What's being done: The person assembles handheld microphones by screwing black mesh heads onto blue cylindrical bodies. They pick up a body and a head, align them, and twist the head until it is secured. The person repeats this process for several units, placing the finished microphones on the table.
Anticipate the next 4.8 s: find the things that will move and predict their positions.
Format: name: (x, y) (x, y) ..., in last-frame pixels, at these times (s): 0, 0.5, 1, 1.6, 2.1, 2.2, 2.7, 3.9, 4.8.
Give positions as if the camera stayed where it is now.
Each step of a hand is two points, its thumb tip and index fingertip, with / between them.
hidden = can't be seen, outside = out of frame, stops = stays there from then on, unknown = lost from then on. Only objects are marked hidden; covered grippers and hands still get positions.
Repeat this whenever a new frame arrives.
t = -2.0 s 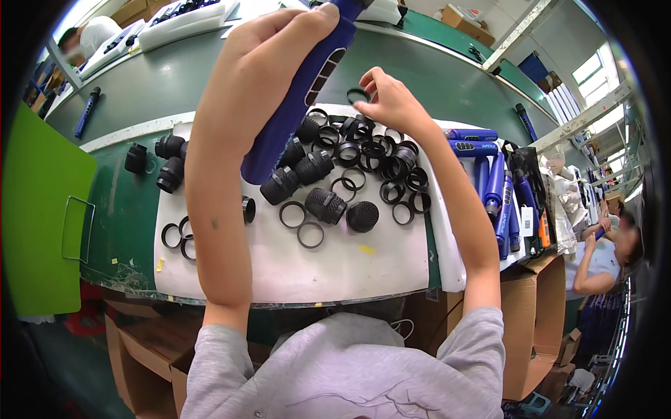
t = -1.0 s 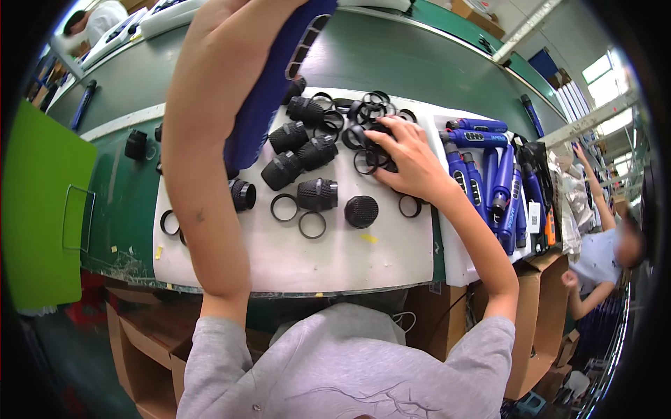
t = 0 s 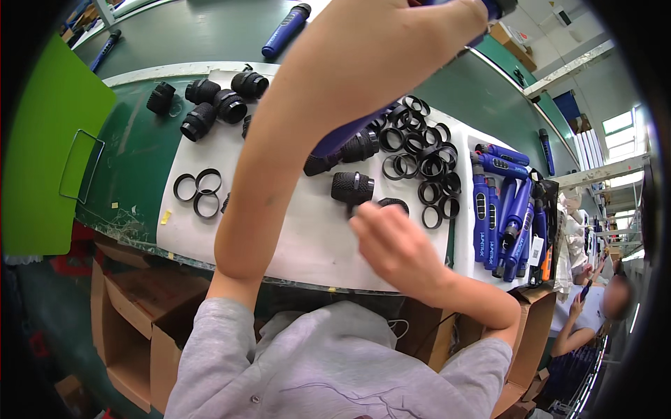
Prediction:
blue microphone body: (362, 120) (259, 49) (341, 78) (448, 85) (436, 80) (439, 82) (431, 84) (463, 108) (463, 121)
black mesh microphone head: (393, 207) (393, 207) (392, 214) (540, 96) (516, 107) (512, 109) (495, 116) (528, 108) (504, 113)
black plastic ring: (353, 211) (435, 151) hidden hidden hidden hidden hidden hidden hidden
right hand: (373, 236)/(366, 218) (434, 160)/(440, 149) (385, 225)/(396, 188) (563, 97)/(555, 68) (435, 153)/(437, 142) (428, 152)/(432, 144) (476, 127)/(481, 124) (540, 117)/(545, 81) (524, 128)/(521, 84)

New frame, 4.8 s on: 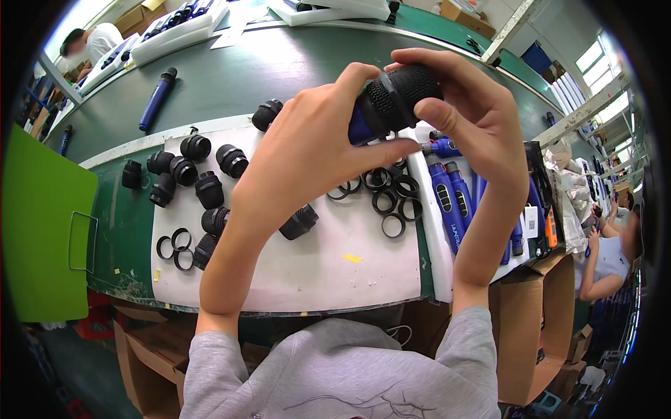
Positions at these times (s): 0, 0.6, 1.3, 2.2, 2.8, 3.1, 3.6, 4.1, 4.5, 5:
black mesh microphone head: (402, 96) (387, 94) (384, 94) (385, 103) (383, 92) (383, 90) (374, 90) (374, 94) (380, 93) (375, 99)
left hand: (403, 142)/(369, 105) (385, 133)/(349, 98) (380, 129)/(344, 102) (381, 134)/(347, 108) (382, 131)/(348, 101) (381, 129)/(346, 100) (374, 122)/(340, 95) (373, 125)/(342, 97) (373, 127)/(344, 97) (369, 128)/(337, 104)
right hand: (415, 106)/(404, 56) (399, 88)/(392, 67) (391, 79)/(386, 72) (385, 64)/(397, 85) (394, 84)/(385, 70) (396, 78)/(384, 67) (387, 72)/(379, 68) (381, 68)/(382, 78) (391, 93)/(384, 68) (381, 78)/(381, 86)

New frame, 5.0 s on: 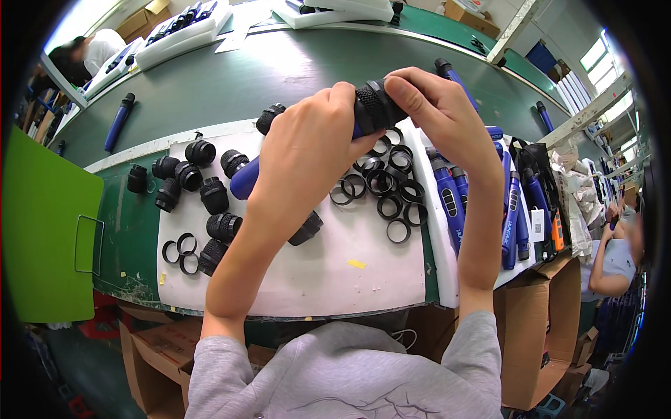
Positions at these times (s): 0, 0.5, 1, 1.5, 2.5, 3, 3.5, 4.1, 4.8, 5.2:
blue microphone body: (355, 131) (350, 129) (357, 131) (354, 131) (361, 136) (370, 141) (367, 137) (363, 132) stops
black mesh microphone head: (380, 105) (377, 102) (379, 106) (382, 105) (381, 111) (398, 112) (387, 110) (398, 101) (391, 98) (386, 105)
left hand: (374, 134)/(341, 110) (376, 137)/(339, 112) (379, 136)/(344, 111) (382, 141)/(347, 117) (384, 136)/(349, 114) (395, 144)/(364, 119) (386, 141)/(357, 116) (397, 144)/(371, 126) (397, 139)/(369, 124) (397, 136)/(364, 115)
right hand: (385, 84)/(385, 91) (388, 79)/(390, 82) (382, 73)/(398, 98) (388, 71)/(395, 86) (385, 71)/(401, 104) (400, 71)/(410, 101) (395, 71)/(402, 106) (410, 88)/(394, 82) (401, 89)/(392, 75) (390, 80)/(398, 89)

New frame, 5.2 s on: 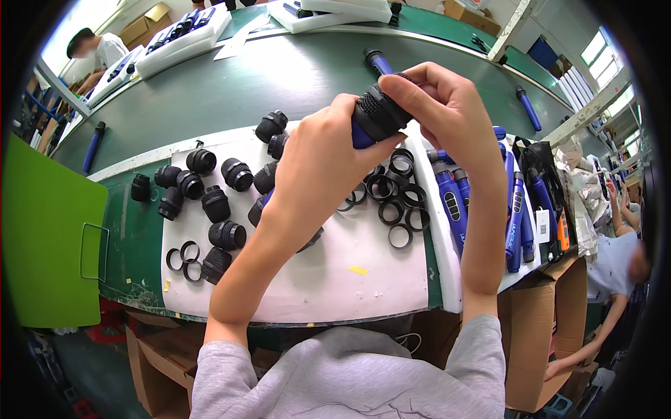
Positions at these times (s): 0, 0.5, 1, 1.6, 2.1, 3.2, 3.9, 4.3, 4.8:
blue microphone body: (360, 137) (368, 177) (364, 168) (374, 167) (375, 155) (375, 195) (378, 167) (377, 155) (370, 149)
black mesh microphone head: (383, 110) (429, 108) (415, 102) (421, 108) (414, 116) (430, 129) (413, 119) (405, 113) (396, 108)
left hand: (395, 142)/(362, 121) (431, 166)/(409, 165) (417, 165)/(400, 169) (427, 169)/(410, 159) (418, 168)/(402, 167) (438, 186)/(423, 188) (417, 174)/(404, 152) (413, 163)/(397, 142) (391, 146)/(373, 136)
right hand: (384, 85)/(396, 93) (426, 80)/(390, 40) (402, 68)/(394, 55) (401, 75)/(399, 65) (390, 94)/(391, 79) (410, 98)/(410, 80) (397, 78)/(392, 69) (393, 72)/(383, 67) (397, 67)/(372, 60)

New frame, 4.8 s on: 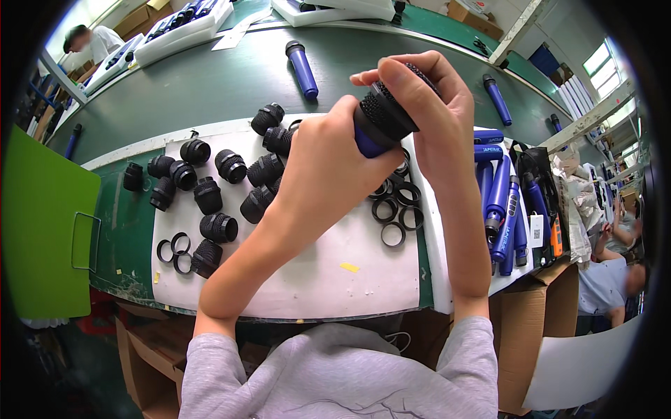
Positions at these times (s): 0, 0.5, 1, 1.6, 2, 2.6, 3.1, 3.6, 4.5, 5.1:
blue microphone body: (367, 145) (347, 208) (363, 175) (368, 185) (376, 155) (375, 168) (375, 167) (369, 154) (376, 139) (374, 146)
black mesh microphone head: (395, 105) (426, 130) (421, 112) (442, 125) (430, 109) (442, 124) (438, 121) (425, 108) (404, 97) (410, 101)
left hand: (388, 143)/(371, 132) (418, 185)/(399, 186) (413, 176)/(394, 163) (400, 210)/(391, 202) (400, 179)/(391, 159) (404, 206)/(402, 170) (408, 198)/(402, 168) (397, 185)/(386, 166) (411, 154)/(397, 117) (401, 166)/(391, 156)
right hand: (399, 62)/(373, 55) (448, 115)/(354, 53) (437, 77)/(408, 75) (442, 107)/(434, 89) (419, 83)/(418, 71) (420, 124)/(425, 95) (423, 108)/(420, 83) (401, 94)/(403, 74) (374, 74)/(380, 61) (395, 76)/(384, 51)

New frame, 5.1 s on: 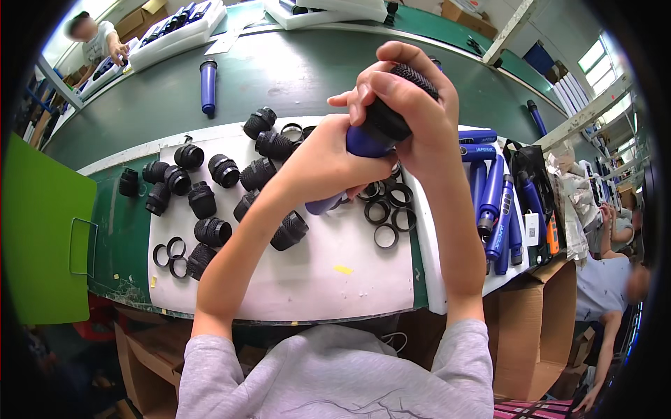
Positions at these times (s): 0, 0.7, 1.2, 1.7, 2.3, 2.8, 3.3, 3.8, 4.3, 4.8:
blue microphone body: (362, 149) (340, 73) (354, 71) (234, 98) (234, 98) (234, 98) (234, 98) (234, 98) (234, 98) hidden
black mesh microphone head: (398, 102) (316, 39) (344, 53) (236, 54) (236, 54) (236, 54) (236, 54) hidden hidden hidden
blue microphone body: (474, 152) (474, 152) (474, 152) (428, 157) (209, 102) (182, 78) (184, 89) (184, 89) (208, 81) (209, 87)
black plastic ring: hidden hidden hidden hidden hidden (298, 131) (300, 100) (234, 22) (206, 15) (238, 22)
left hand: (389, 168)/(378, 158) (267, 42)/(284, 49) (235, 40)/(260, 41) (252, 39)/(280, 42) (301, 53)/(302, 71) (220, 46)/(221, 52) (240, 54)/(233, 63) (257, 47)/(255, 64) (166, 24)/(246, 8) (238, 30)/(271, 24)
right hand: (378, 78)/(368, 54) (339, 95)/(363, 83) (372, 85)/(387, 77) (466, 165)/(458, 143) (291, 102)/(298, 74) (296, 138)/(295, 120) (298, 105)/(310, 87) (238, 27)/outside (255, 127)/(254, 110) (293, 128)/(297, 109)

